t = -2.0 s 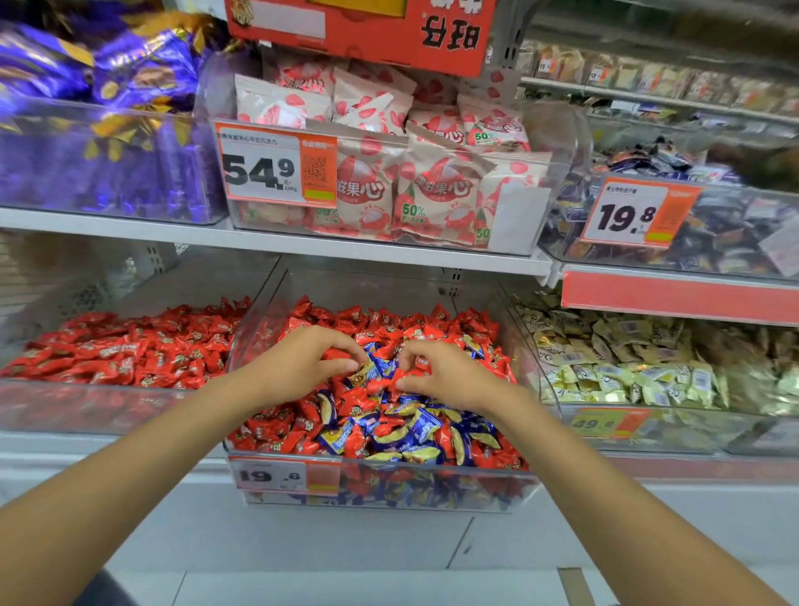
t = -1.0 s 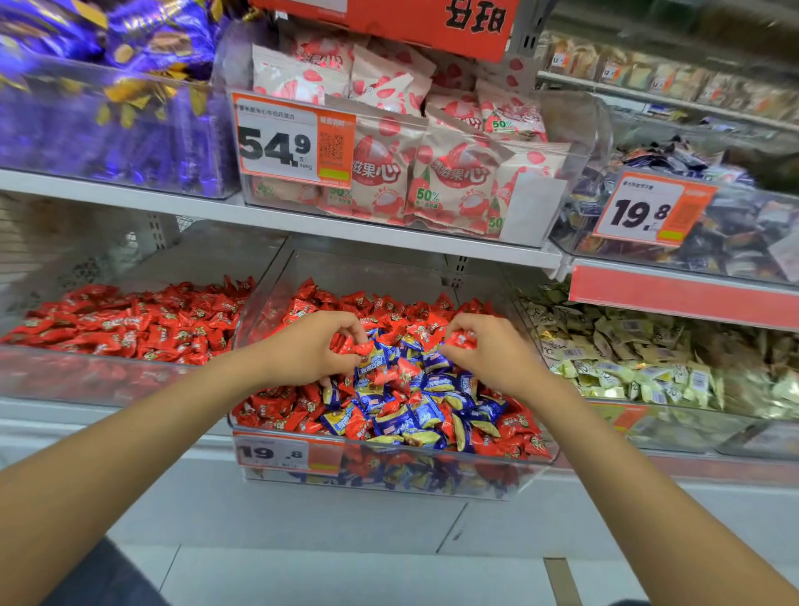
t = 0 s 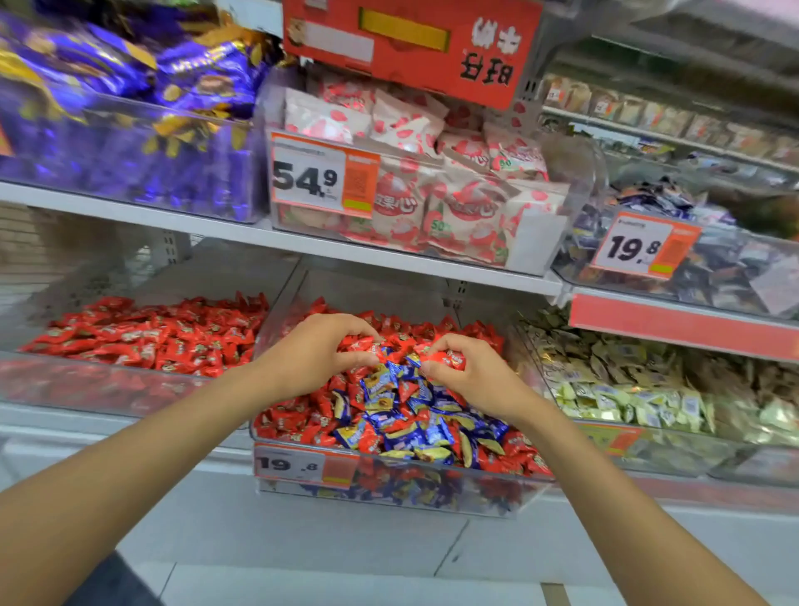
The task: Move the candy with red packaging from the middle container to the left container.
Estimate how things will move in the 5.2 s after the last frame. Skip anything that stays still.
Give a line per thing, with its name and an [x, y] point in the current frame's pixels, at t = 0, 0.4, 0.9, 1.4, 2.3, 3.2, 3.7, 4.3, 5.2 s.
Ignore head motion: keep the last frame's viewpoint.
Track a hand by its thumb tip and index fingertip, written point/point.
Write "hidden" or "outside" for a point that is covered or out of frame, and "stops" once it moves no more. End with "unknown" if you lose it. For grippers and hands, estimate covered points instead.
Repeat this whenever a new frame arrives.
handful of red candies: [360, 346] [151, 292] hidden hidden hidden hidden hidden hidden hidden
handful of red candies: [444, 360] [264, 300] hidden hidden hidden hidden hidden hidden hidden
handful of red candies: hidden hidden hidden hidden [356, 343] [357, 369] [396, 379] [182, 282] hidden
handful of red candies: hidden hidden hidden hidden [445, 328] [453, 394] [484, 362] [299, 313] hidden
left hand: [380, 360]/[382, 338] [170, 301]/[165, 285] [182, 325]/[187, 304] [374, 379]/[363, 327] [362, 349]/[368, 344] [370, 378]/[382, 368] [416, 395]/[412, 383] [200, 292]/[191, 287] [383, 350]/[367, 313]
right hand: [420, 363]/[425, 366] [233, 309]/[238, 314] [296, 302]/[292, 295] [446, 345]/[435, 344] [426, 330]/[418, 327] [427, 413]/[442, 399] [470, 368]/[467, 355] [287, 328]/[274, 306] [484, 376]/[482, 360]

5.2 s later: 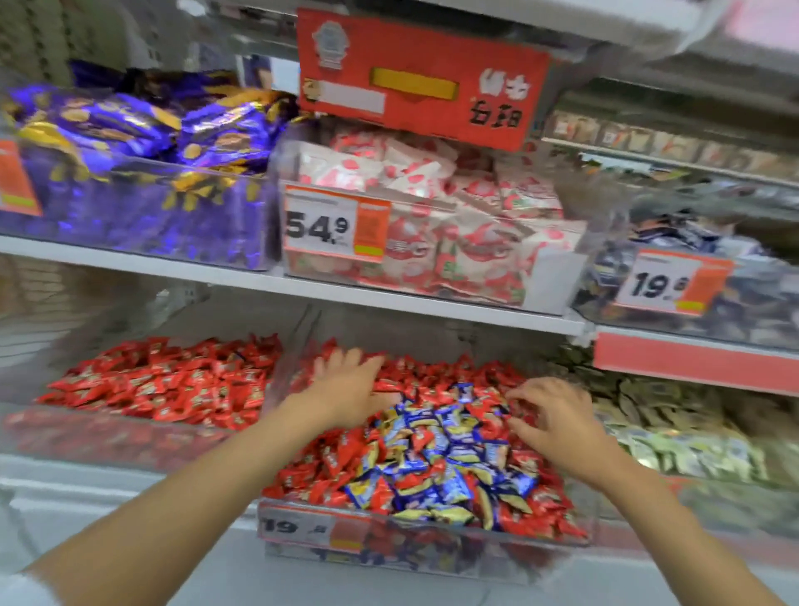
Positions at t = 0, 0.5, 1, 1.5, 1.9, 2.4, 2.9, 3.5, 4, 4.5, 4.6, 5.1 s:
handful of red candies: hidden hidden hidden [382, 401] [401, 397] [436, 413] [393, 393] [389, 402] [384, 401] [263, 356] [197, 353] hidden
handful of red candies: hidden hidden hidden [464, 408] [492, 395] [505, 389] [446, 426] [492, 408] [461, 425] [382, 368] [321, 348] hidden
left hand: [398, 394]/[381, 354] [432, 404]/[423, 376] [425, 440]/[435, 388] [402, 417]/[382, 402] [420, 400]/[441, 376] [454, 431]/[452, 393] [412, 402]/[410, 402] [410, 421]/[412, 394] [402, 418]/[395, 405] [276, 368]/[281, 349] [209, 360]/[209, 343] [156, 380]/[157, 347]
right hand: [507, 423]/[503, 403] [531, 428]/[518, 418] [516, 408]/[505, 393] [438, 411]/[452, 415] [479, 394]/[466, 378] [479, 389]/[474, 381] [420, 450]/[420, 428] [463, 414]/[456, 407] [443, 445]/[448, 436] [360, 381]/[368, 373] [302, 362]/[310, 355] [227, 341]/[227, 311]

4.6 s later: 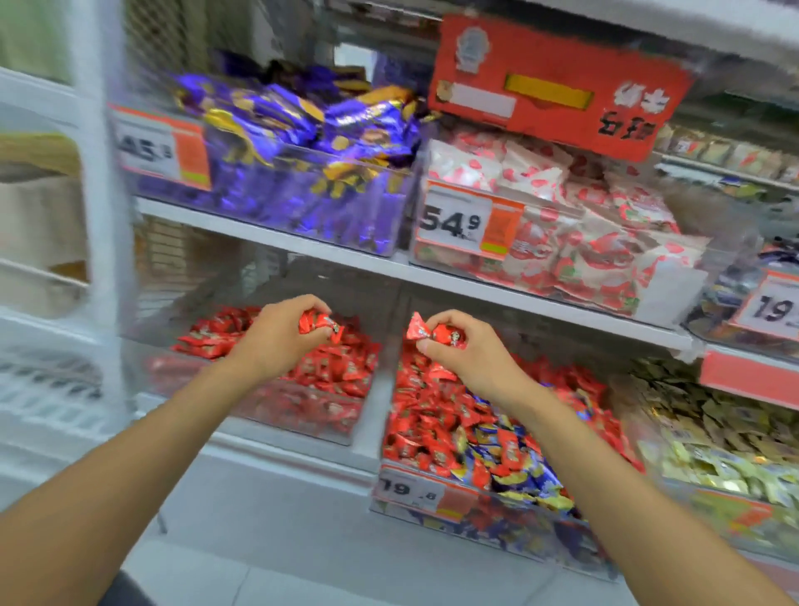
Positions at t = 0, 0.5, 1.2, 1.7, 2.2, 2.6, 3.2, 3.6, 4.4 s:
handful of red candies: hidden hidden hidden [464, 382] [448, 357] [444, 344] hidden hidden hidden
handful of red candies: hidden hidden hidden hidden [542, 412] [555, 389] hidden hidden hidden
left hand: [329, 332]/[328, 317] [276, 345]/[272, 316] [485, 435]/[486, 399] [486, 383]/[470, 390] [475, 356]/[461, 366] [468, 336]/[458, 354] [274, 318]/[276, 319] [335, 335]/[331, 330] [475, 365]/[480, 355]
right hand: [419, 344]/[426, 338] [337, 317]/[335, 290] [550, 400]/[540, 392] [517, 410]/[511, 403] [531, 423]/[524, 416] [535, 387]/[526, 387] [323, 328]/[317, 311] [354, 345]/[351, 342] [537, 387]/[531, 378]

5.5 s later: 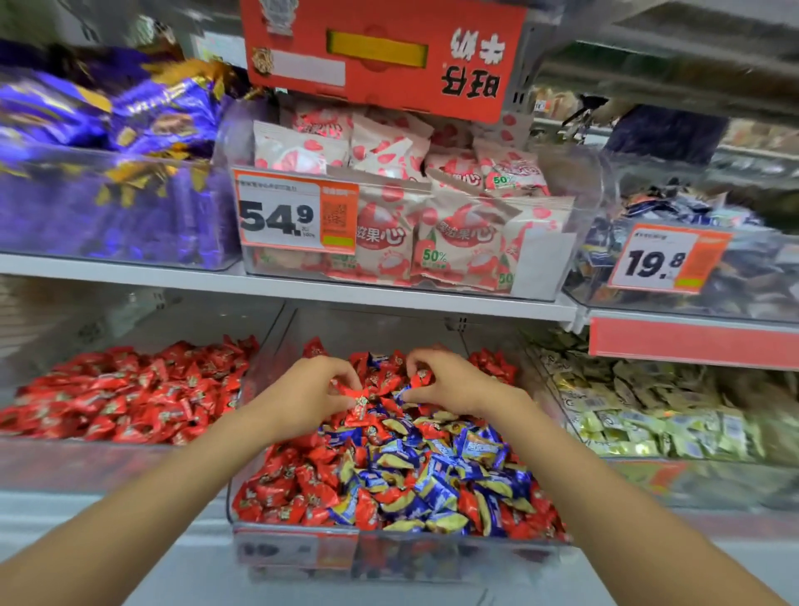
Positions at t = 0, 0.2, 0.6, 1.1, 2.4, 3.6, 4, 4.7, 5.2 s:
handful of red candies: [350, 394] [358, 411] [350, 397] [375, 373] [414, 411] hidden hidden hidden hidden
handful of red candies: [422, 376] [438, 382] [468, 381] [483, 377] [529, 422] hidden hidden hidden hidden
left hand: [355, 401]/[360, 395] [372, 423]/[380, 410] [377, 414]/[361, 397] [390, 376]/[393, 382] [434, 424]/[430, 408] [189, 370]/[195, 341] [359, 479]/[355, 408] [366, 423]/[373, 376] [376, 421]/[371, 370]
right hand: [399, 396]/[414, 381] [414, 398]/[425, 383] [436, 385]/[454, 385] [449, 375]/[452, 388] [501, 439]/[516, 435] [281, 357]/[279, 343] [450, 407]/[441, 403] [441, 473]/[436, 407] [430, 373]/[430, 337]

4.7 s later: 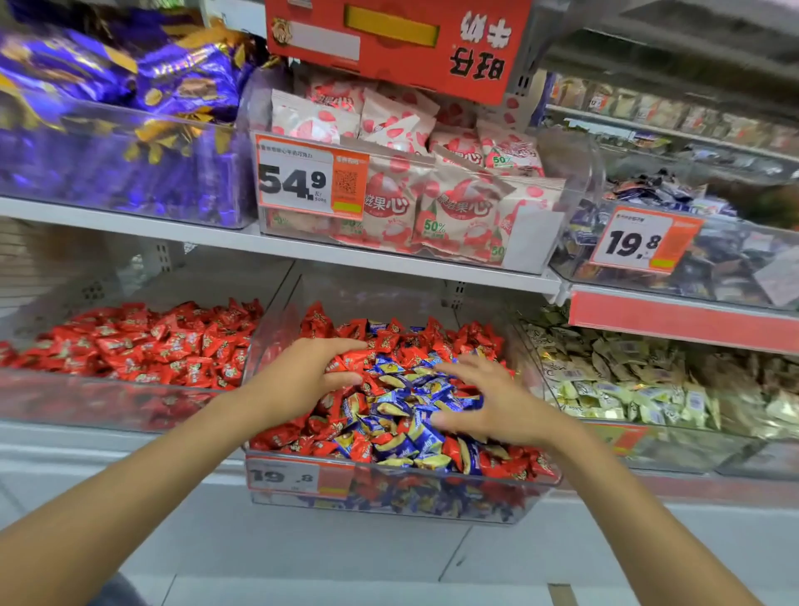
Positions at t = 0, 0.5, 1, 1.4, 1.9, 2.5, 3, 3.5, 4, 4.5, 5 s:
handful of red candies: [348, 362] [352, 357] [357, 352] [383, 340] [394, 344] [423, 343] [405, 353] [359, 330] [76, 286] hidden hidden
handful of red candies: hidden hidden [447, 366] [458, 368] [473, 369] [494, 357] [497, 357] [447, 349] [186, 293] hidden hidden
left hand: [364, 376]/[372, 336] [374, 375]/[370, 331] [387, 367]/[376, 351] [403, 349]/[404, 314] [411, 347]/[407, 326] [437, 348]/[449, 326] [428, 365]/[417, 366] [378, 334]/[378, 330] [99, 292]/[90, 287] [194, 326]/[195, 307] [403, 410]/[406, 369]
right hand: [430, 420]/[428, 367] [424, 335]/[426, 304] [434, 379]/[435, 369] [476, 357]/[467, 315] [456, 370]/[449, 361] [475, 365]/[480, 355] [480, 364]/[479, 354] [433, 356]/[429, 346] [178, 303]/[166, 296] [316, 314]/[309, 307] [468, 408]/[459, 377]

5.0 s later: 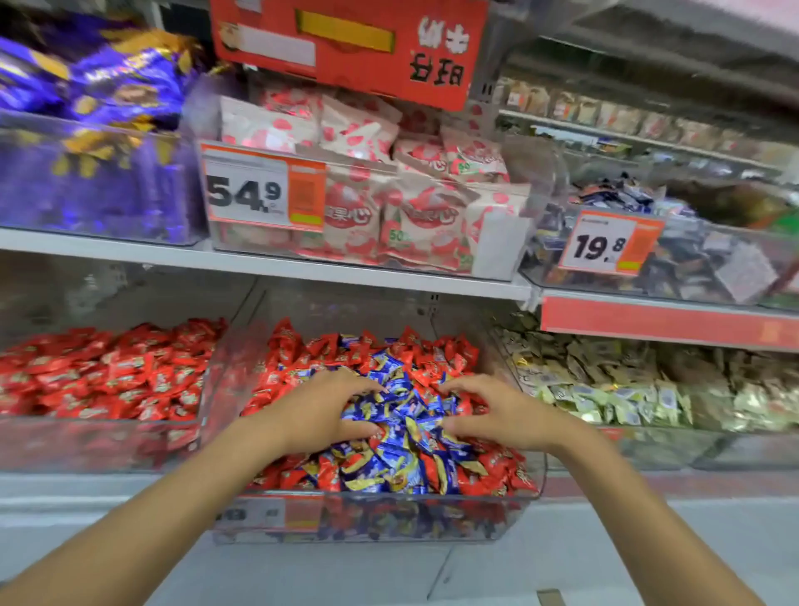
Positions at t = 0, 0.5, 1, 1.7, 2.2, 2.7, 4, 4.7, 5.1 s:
handful of red candies: hidden [327, 374] [335, 366] [333, 381] [323, 445] [315, 387] [346, 405] [358, 419] [343, 369]
handful of red candies: hidden [451, 375] [442, 356] [475, 403] [471, 406] [465, 403] [467, 424] [473, 393] [457, 382]
left hand: [377, 428]/[380, 384] [356, 388]/[357, 377] [367, 357]/[353, 380] [377, 398]/[374, 382] [347, 490]/[345, 473] [329, 388]/[324, 376] [370, 436]/[365, 416] [379, 440]/[372, 425] [359, 378]/[352, 366]
right hand: [444, 423]/[434, 390] [434, 378]/[425, 361] [423, 360]/[425, 343] [453, 413]/[449, 406] [451, 414]/[453, 401] [439, 407]/[452, 406] [433, 442]/[436, 431] [451, 398]/[448, 386] [432, 385]/[430, 385]

